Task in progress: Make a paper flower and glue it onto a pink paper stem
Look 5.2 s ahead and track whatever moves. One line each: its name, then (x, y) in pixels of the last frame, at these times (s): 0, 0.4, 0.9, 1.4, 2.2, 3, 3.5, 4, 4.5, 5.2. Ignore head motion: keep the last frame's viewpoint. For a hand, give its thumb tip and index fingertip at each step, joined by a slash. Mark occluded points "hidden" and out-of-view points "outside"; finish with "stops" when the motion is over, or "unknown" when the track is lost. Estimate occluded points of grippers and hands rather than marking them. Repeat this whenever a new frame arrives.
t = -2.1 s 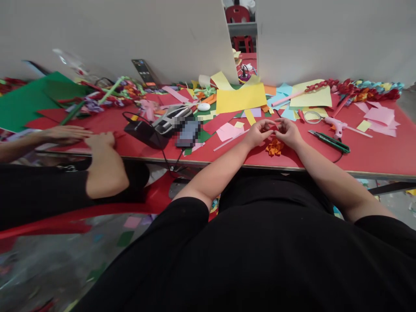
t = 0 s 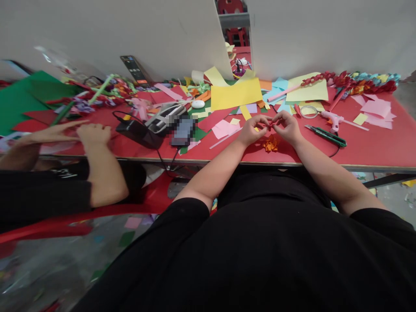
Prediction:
right hand: (270, 126)/(274, 122) (271, 125)/(273, 121) (270, 126)/(272, 118) (271, 128)/(271, 120) (273, 123)/(271, 123) (264, 131)/(269, 125) (269, 129)/(268, 125) (270, 128)/(269, 119) (268, 126)/(272, 121) (268, 132)/(266, 128)

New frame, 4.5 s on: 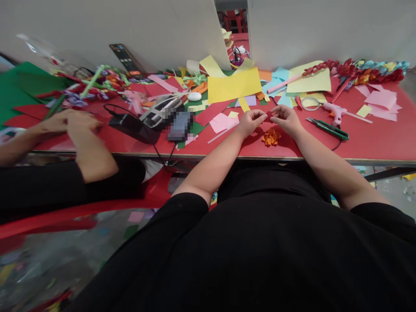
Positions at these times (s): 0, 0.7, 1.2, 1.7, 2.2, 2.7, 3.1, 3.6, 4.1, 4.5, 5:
left hand: (269, 115)/(266, 120) (268, 116)/(265, 121) (270, 121)/(268, 124) (270, 118)/(267, 123) (270, 119)/(268, 124) (270, 121)/(270, 122) (271, 122)/(271, 122) (273, 125)/(271, 121) (271, 121)/(269, 118) stops
right hand: (268, 119)/(272, 114) (267, 126)/(265, 121) (267, 125)/(267, 125) (268, 123)/(270, 123) (269, 123)/(271, 123) (269, 122)/(272, 122) (266, 122)/(272, 122) (268, 122)/(273, 119) (267, 120)/(272, 116) (267, 118)/(272, 117) (269, 120)/(270, 123)

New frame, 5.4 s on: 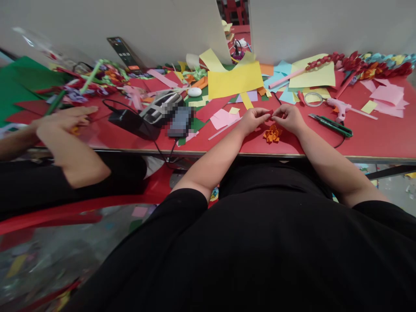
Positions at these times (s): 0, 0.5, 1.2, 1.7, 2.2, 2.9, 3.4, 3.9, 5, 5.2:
left hand: (273, 116)/(272, 116) (275, 121)/(274, 116) (274, 117)/(271, 114) (274, 115)/(271, 112) (271, 117)/(270, 107) (273, 119)/(275, 114) (275, 120)/(273, 120) (272, 118)/(270, 117) (272, 116)/(269, 116) (272, 116)/(267, 112)

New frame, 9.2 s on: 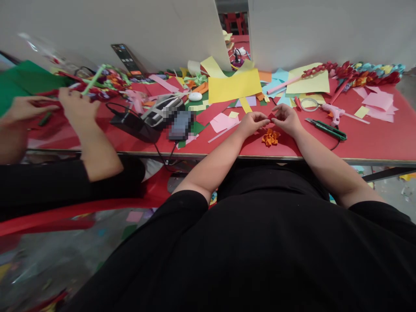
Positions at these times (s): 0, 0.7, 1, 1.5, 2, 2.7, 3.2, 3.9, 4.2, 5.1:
left hand: (271, 121)/(267, 121) (270, 118)/(268, 120) (272, 119)/(268, 120) (270, 115)/(266, 119) (271, 114)/(268, 120) (271, 114)/(267, 120) (269, 111)/(267, 117) (270, 113)/(267, 118) stops

